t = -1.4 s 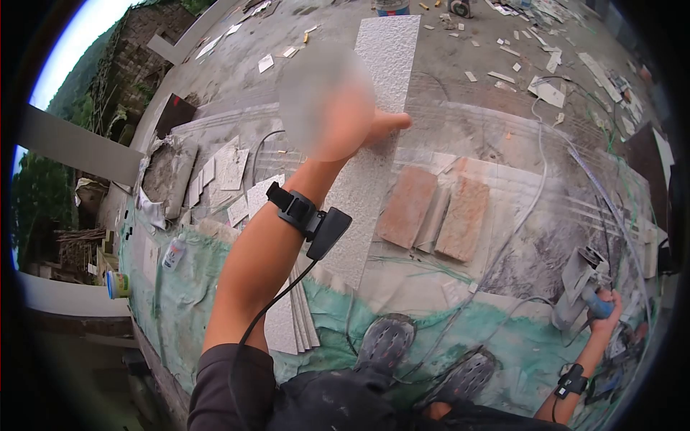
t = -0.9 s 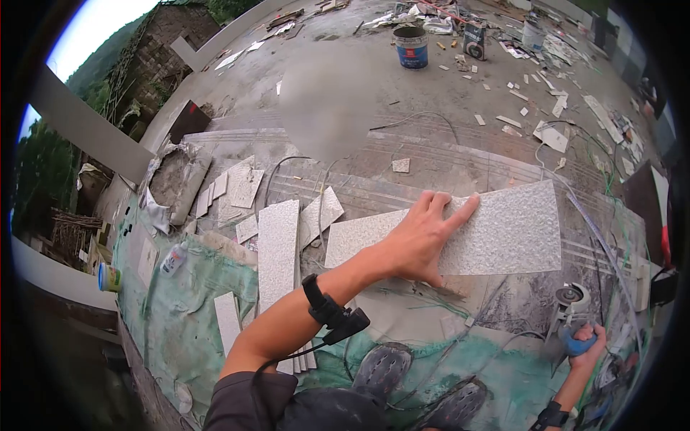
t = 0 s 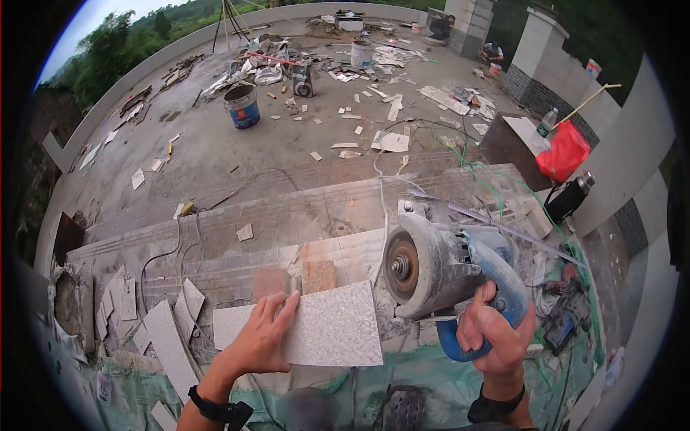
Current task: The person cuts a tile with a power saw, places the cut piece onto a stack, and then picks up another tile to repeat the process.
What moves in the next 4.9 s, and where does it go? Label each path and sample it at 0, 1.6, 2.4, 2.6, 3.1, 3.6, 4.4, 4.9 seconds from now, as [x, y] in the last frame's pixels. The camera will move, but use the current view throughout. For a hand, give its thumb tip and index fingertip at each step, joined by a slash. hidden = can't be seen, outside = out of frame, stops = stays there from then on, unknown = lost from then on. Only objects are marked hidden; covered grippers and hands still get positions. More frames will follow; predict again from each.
blue-handled power saw: [447, 272] [439, 274] [440, 275] [441, 276] [440, 275] [441, 278] [440, 281] [438, 285]
right hand: [486, 311]/[485, 288] [471, 311]/[471, 294] [469, 310]/[470, 293] [469, 311]/[469, 290] [470, 305]/[470, 287] [468, 307]/[469, 290] [469, 314]/[468, 292] [467, 314]/[466, 296]

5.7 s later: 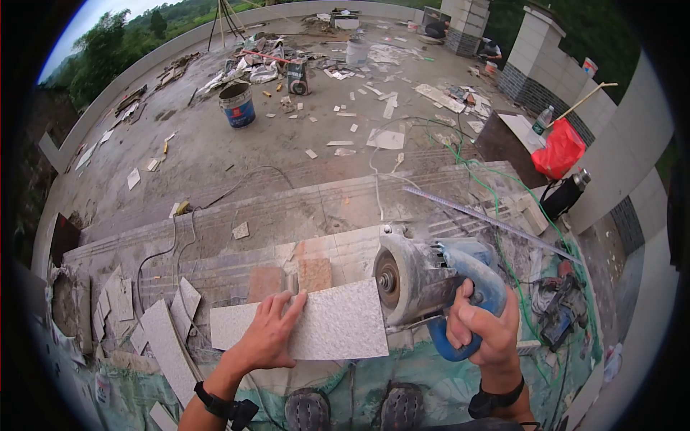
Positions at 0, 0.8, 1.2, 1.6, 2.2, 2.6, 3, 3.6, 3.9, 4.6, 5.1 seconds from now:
blue-handled power saw: [433, 281] [434, 287] [434, 290] [435, 284] [436, 291] [434, 295] [433, 300] [430, 303] [429, 304] [441, 302] [459, 295]
long speckled white tile: [299, 323] [299, 321] [299, 320] [299, 322] [299, 321] [299, 321] [299, 319] [295, 317] [295, 315] [288, 304] [198, 261]
right hand: [467, 308]/[465, 289] [468, 318]/[465, 293] [470, 318]/[465, 297] [472, 307]/[466, 287] [470, 315]/[466, 294] [469, 321]/[465, 300] [468, 323]/[463, 303] [468, 325]/[463, 302] [468, 329]/[463, 304] [486, 322]/[476, 300] [501, 305]/[492, 289]

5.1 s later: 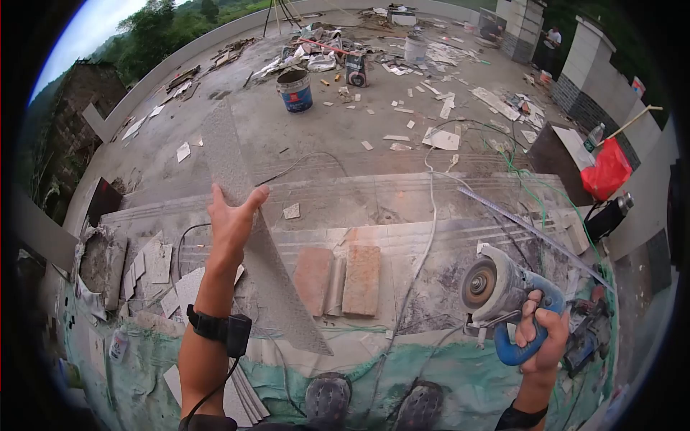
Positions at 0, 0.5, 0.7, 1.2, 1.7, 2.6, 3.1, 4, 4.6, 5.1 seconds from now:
blue-handled power saw: [507, 295] [494, 297] [489, 295] [492, 301] [500, 295] [502, 277] [500, 277] [498, 279] stops
long speckled white tile: [253, 232] [293, 281] [295, 284] [296, 279] [318, 294] [349, 311] stops
left hand: [270, 199]/[218, 186] [270, 245]/[238, 276] [274, 253]/[238, 280] [314, 325]/[340, 279] [336, 336]/[358, 276] [354, 350]/[370, 277] [354, 350]/[370, 277] [355, 352]/[373, 279] stops
right hand: [543, 310]/[536, 294] [530, 309]/[525, 293] [525, 309]/[520, 293] [516, 315]/[513, 300] [524, 320]/[524, 299] [523, 310]/[524, 291] [521, 312]/[522, 290] [518, 310]/[518, 290] stops

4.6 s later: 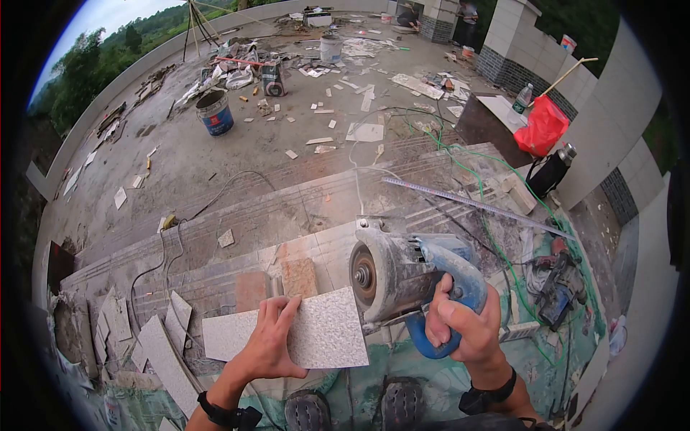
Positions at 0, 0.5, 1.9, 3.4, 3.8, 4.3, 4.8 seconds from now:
blue-handled power saw: [413, 277] [411, 280] [407, 288] [403, 295] stops
long speckled white tile: [285, 333] [285, 333] [282, 326] [277, 319] [275, 317] [271, 314] [270, 313]
left hand: [303, 371]/[297, 298] [304, 369]/[298, 299] [302, 360]/[294, 290] [300, 351]/[290, 281] [300, 349]/[289, 278] [298, 344]/[288, 275] [298, 343]/[288, 273]
right hand: [447, 306]/[441, 282] [445, 307]/[441, 285] [446, 316]/[439, 291] stops

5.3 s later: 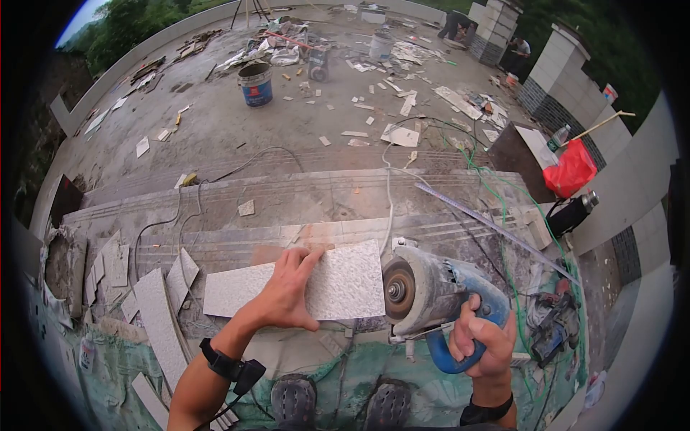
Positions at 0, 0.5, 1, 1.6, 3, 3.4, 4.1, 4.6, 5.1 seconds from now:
blue-handled power saw: [440, 293] [448, 275] [443, 288] [461, 282] [453, 282] [444, 292] [459, 165] [418, 135] [460, 164]
long speckled white tile: [294, 287] [276, 251] [82, 271] [160, 420] hidden hidden hidden hidden hidden
long speckled white tile: [162, 328] [162, 328] [162, 328] [162, 328] [142, 280] [220, 253] [264, 269] [268, 260] [273, 252]
left hand: [314, 322]/[320, 249] [284, 293]/[274, 207] [105, 295]/[69, 226] [163, 408]/[133, 404] [148, 275]/[122, 223] [234, 308]/[230, 219] [257, 320]/[248, 225] unknown
right hand: [476, 322]/[472, 299] [481, 269]/[473, 263] [472, 264]/[471, 272] [492, 261]/[487, 268] [481, 272]/[475, 275] [469, 279]/[468, 285] [497, 170]/[493, 164] [454, 143]/[453, 141] [484, 176]/[483, 175]

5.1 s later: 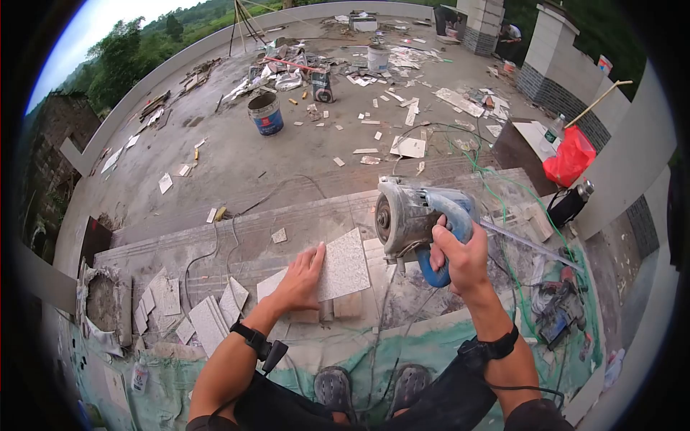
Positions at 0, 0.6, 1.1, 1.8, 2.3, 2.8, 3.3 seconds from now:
blue-handled power saw: [420, 222] [414, 222] [410, 226] [406, 226] stops
right hand: [435, 229]/[437, 225] [430, 232]/[434, 227] [425, 234]/[428, 229] [422, 234]/[426, 229] [420, 235]/[423, 229] stops

